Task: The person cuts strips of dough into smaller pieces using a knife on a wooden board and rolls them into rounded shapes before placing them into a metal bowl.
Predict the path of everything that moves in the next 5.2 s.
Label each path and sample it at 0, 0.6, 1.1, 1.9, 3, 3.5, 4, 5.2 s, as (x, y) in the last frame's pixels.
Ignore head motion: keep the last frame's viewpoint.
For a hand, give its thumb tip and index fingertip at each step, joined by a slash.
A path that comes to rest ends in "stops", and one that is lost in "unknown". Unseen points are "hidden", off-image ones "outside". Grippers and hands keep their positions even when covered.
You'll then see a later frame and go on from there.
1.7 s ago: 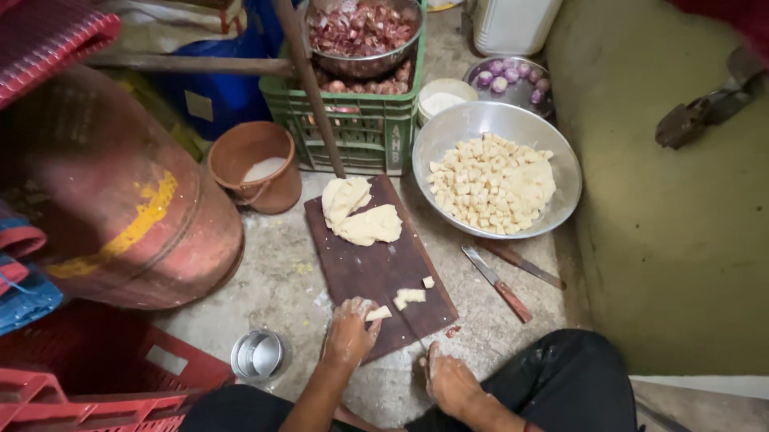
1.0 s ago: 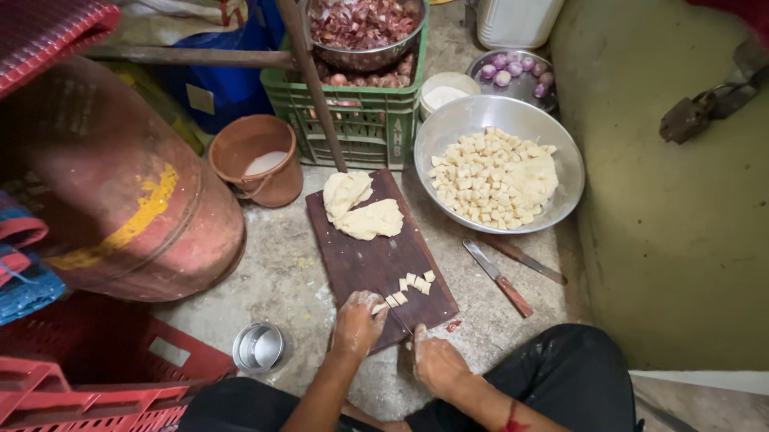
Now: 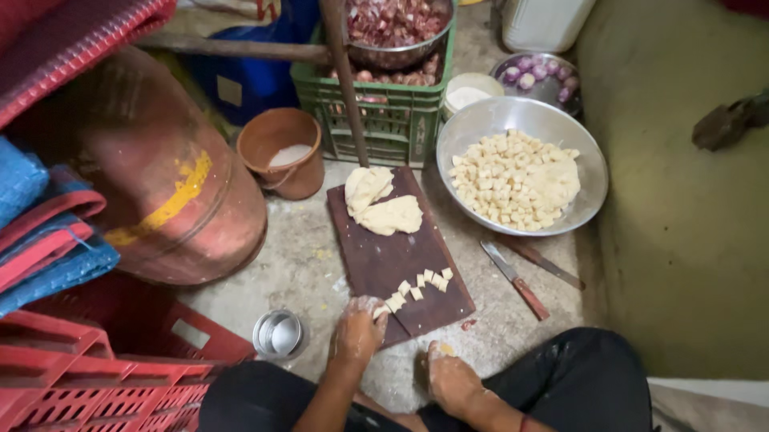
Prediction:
wooden-handled cutting knife: (412, 340) (415, 335) (415, 338) (435, 388) (453, 397) stops
short dough strip: (380, 312) (383, 307) (380, 308) (371, 293) (365, 295) (367, 291) stops
left hand: (382, 316)/(377, 306) (389, 310)/(385, 302) (381, 314)/(375, 306) (366, 297)/(370, 287) (369, 289)/(368, 278) (370, 286)/(371, 278) (371, 286)/(371, 278) (367, 270)/(379, 277)
right hand: (433, 372)/(436, 345) (426, 361)/(431, 334) (427, 367)/(431, 338) (445, 354)/(449, 339) (418, 246)/(414, 241) (407, 231)/(407, 229) (415, 245)/(422, 242) (422, 245)/(424, 235)

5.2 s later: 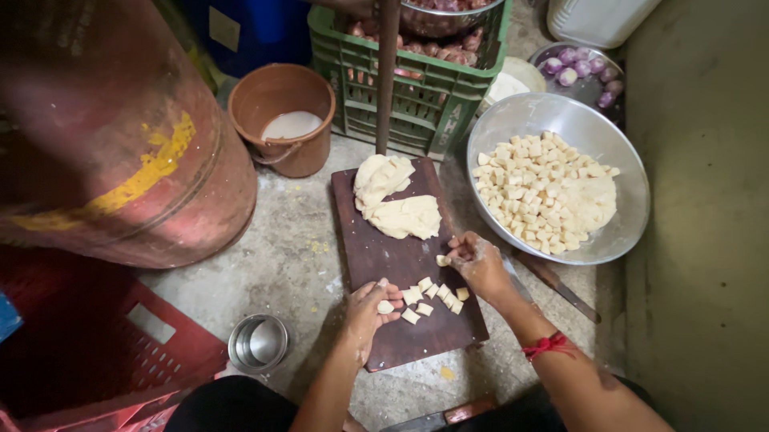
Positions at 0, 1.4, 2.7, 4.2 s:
flat elongated dough portion: (405, 217) (405, 217) (405, 217) (419, 285)
left hand: (382, 282)/(394, 291) (379, 282)/(390, 282) (476, 196)/(469, 180) (412, 268)/(417, 260)
right hand: (449, 260)/(452, 249) (532, 216)/(517, 214) (579, 224)/(581, 208) (434, 275)/(422, 267)

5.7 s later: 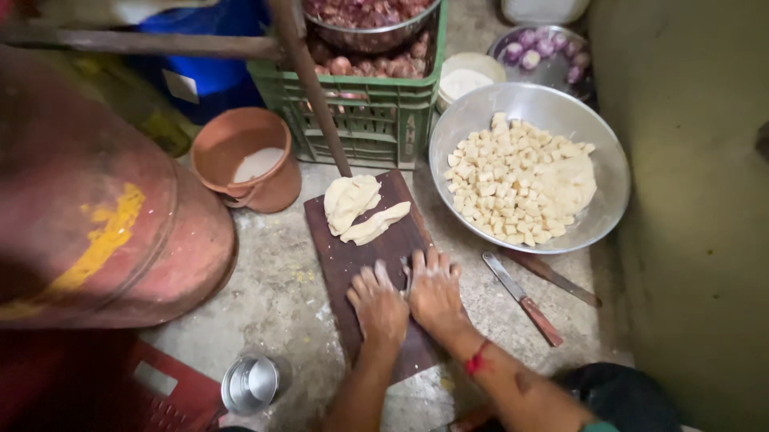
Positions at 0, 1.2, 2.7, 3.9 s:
flat elongated dough portion: hidden hidden (391, 278) (389, 314)
left hand: (392, 289)/(381, 271) (396, 305)/(376, 276) (388, 255)/(368, 221) (394, 320)/(375, 284)
right hand: (407, 273)/(415, 265) (395, 296)/(401, 260) (389, 246)/(401, 208) (413, 317)/(427, 279)

